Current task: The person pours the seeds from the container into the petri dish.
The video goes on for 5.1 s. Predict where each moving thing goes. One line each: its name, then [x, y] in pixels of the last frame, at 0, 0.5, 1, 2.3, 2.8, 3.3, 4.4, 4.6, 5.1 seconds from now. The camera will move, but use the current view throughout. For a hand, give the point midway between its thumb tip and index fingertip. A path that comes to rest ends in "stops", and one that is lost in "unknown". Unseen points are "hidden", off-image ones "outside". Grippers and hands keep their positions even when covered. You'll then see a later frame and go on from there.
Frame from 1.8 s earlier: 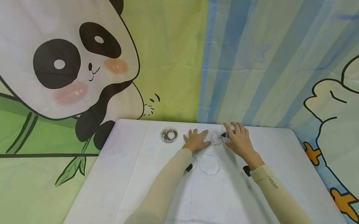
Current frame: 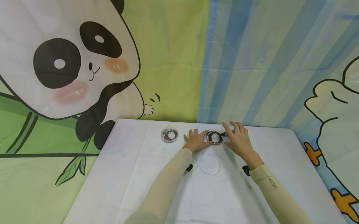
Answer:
clear plastic seed container: [227, 133] [228, 133] [234, 133] [261, 139] [277, 147] [276, 148] stops
right hand: [223, 134] [226, 133] [235, 132] [266, 139] [283, 146] [283, 149] [251, 134] [243, 135] [236, 140]

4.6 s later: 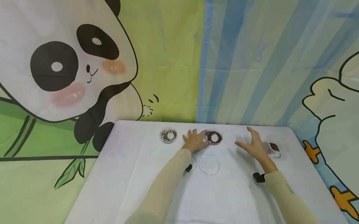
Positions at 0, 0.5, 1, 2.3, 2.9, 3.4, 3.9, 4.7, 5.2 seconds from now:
clear petri dish lid: [231, 138] [231, 138] [231, 138] [231, 136] [224, 134] [218, 133] [214, 134] stops
right hand: [242, 135] [235, 139] [233, 139] [230, 135] [222, 132] [217, 131] [213, 132] [210, 133] [210, 134]

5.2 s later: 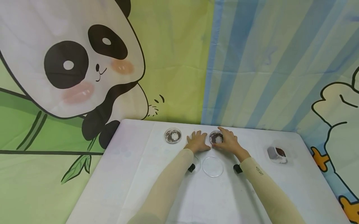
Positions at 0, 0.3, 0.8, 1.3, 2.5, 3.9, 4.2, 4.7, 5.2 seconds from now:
clear plastic seed container: [279, 153] [279, 153] [279, 153] [279, 153] [279, 153] [280, 152] [280, 152] [273, 151] [262, 149]
left hand: [208, 142] [206, 142] [196, 149] [187, 166] [183, 165] unknown
right hand: [214, 136] [218, 135] [227, 142] [229, 157] [259, 154] [288, 154] [287, 153] [278, 151] [266, 149]

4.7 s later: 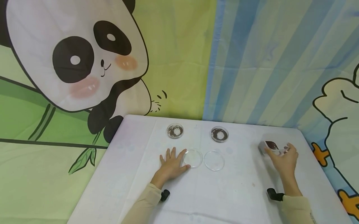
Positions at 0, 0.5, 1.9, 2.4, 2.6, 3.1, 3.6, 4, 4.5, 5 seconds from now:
clear plastic seed container: [273, 146] [263, 145] [218, 147] [213, 150] [211, 151] [209, 151] [208, 150] stops
right hand: [278, 146] [267, 144] [220, 148] [212, 151] [210, 151] [207, 151] [206, 152] stops

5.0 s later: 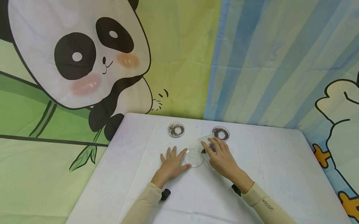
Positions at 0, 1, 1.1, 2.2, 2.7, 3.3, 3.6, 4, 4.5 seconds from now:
clear plastic seed container: [208, 148] [208, 148] [208, 148] [207, 147] [208, 148] [213, 147] [221, 144] [227, 142] [237, 142]
right hand: [205, 152] [205, 152] [205, 152] [204, 152] [204, 152] [213, 148] [221, 145] [232, 144] [242, 144]

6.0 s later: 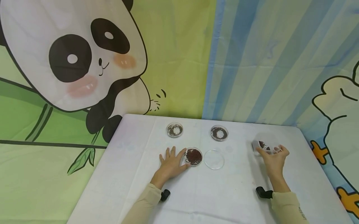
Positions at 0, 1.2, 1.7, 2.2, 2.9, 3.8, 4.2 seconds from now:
right hand: [269, 147] [259, 138] [238, 144] [223, 155] [217, 162] [216, 159] [213, 157]

